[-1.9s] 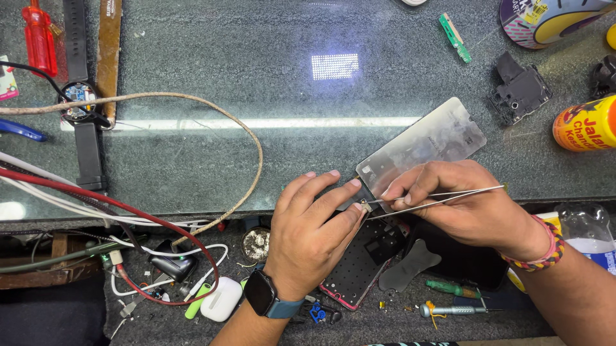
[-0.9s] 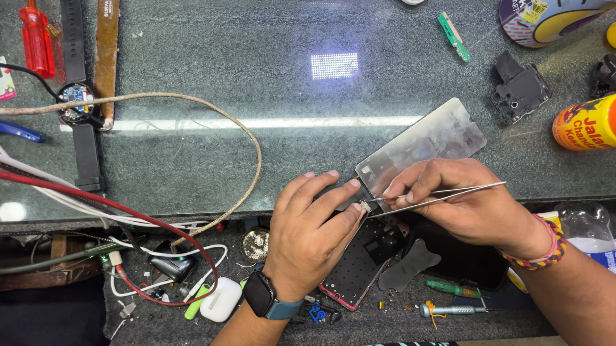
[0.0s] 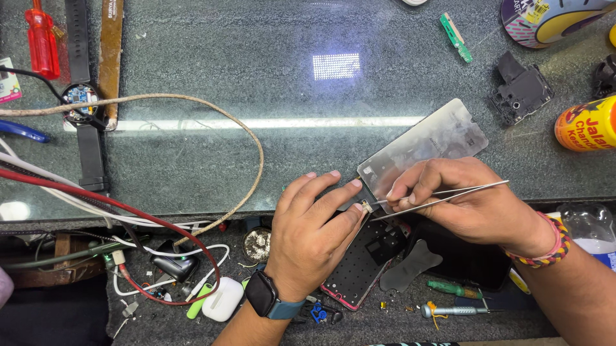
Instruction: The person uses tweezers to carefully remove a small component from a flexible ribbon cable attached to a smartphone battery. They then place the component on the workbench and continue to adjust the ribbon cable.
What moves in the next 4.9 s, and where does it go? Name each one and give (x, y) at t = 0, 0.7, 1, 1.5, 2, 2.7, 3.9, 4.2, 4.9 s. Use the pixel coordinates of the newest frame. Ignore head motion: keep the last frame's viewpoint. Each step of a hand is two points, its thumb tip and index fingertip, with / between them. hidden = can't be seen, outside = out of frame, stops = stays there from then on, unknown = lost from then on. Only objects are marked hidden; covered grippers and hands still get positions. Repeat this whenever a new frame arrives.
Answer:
right hand: (409, 205)/(422, 204) (411, 204)/(423, 204) (409, 205)/(422, 204) (409, 203)/(422, 202) (410, 202)/(421, 201) (408, 207)/(418, 204) (407, 206)/(418, 202) (410, 201)/(419, 200) (422, 221)/(438, 211)

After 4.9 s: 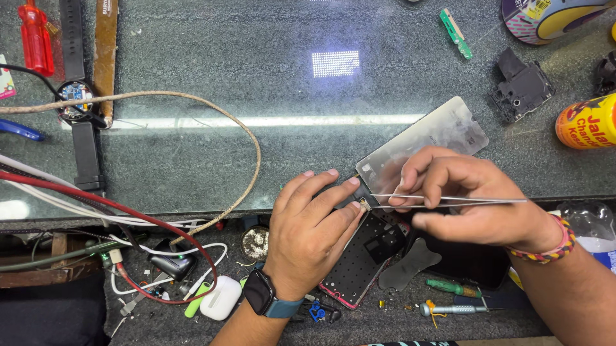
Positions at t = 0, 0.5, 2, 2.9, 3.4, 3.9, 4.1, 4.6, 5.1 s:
metal tweezers: (448, 201) (444, 207) (437, 189) (436, 188) (436, 188) (437, 188) (437, 188) (436, 188) (454, 175)
right hand: (421, 221)/(437, 210) (415, 217)/(429, 214) (410, 198)/(422, 195) (409, 197)/(421, 195) (409, 197)/(421, 194) (411, 196)/(422, 193) (409, 197)/(421, 195) (410, 197)/(420, 196) (427, 189)/(438, 173)

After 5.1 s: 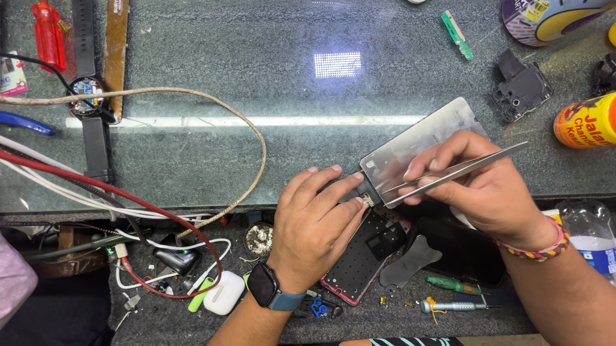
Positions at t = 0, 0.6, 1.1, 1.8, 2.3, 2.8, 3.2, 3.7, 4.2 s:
metal tweezers: (456, 171) (469, 197) (440, 171) (505, 174) (450, 127) (442, 115) (440, 115) (442, 117) (444, 119)
silver phone panel with ribbon cable: (424, 149) (419, 152) (407, 153) (414, 188) (406, 202) (402, 193) (402, 189) stops
left hand: (362, 212)/(359, 204) (361, 212)/(358, 199) (393, 256)/(385, 232) (438, 240)/(383, 171) (407, 206)/(381, 153) (402, 199)/(377, 148) (398, 195)/(376, 148) stops
right hand: (430, 185)/(441, 170) (435, 207)/(458, 193) (423, 183)/(421, 159) (520, 172)/(462, 176) (420, 137)/(419, 129) (405, 136)/(419, 127) stops

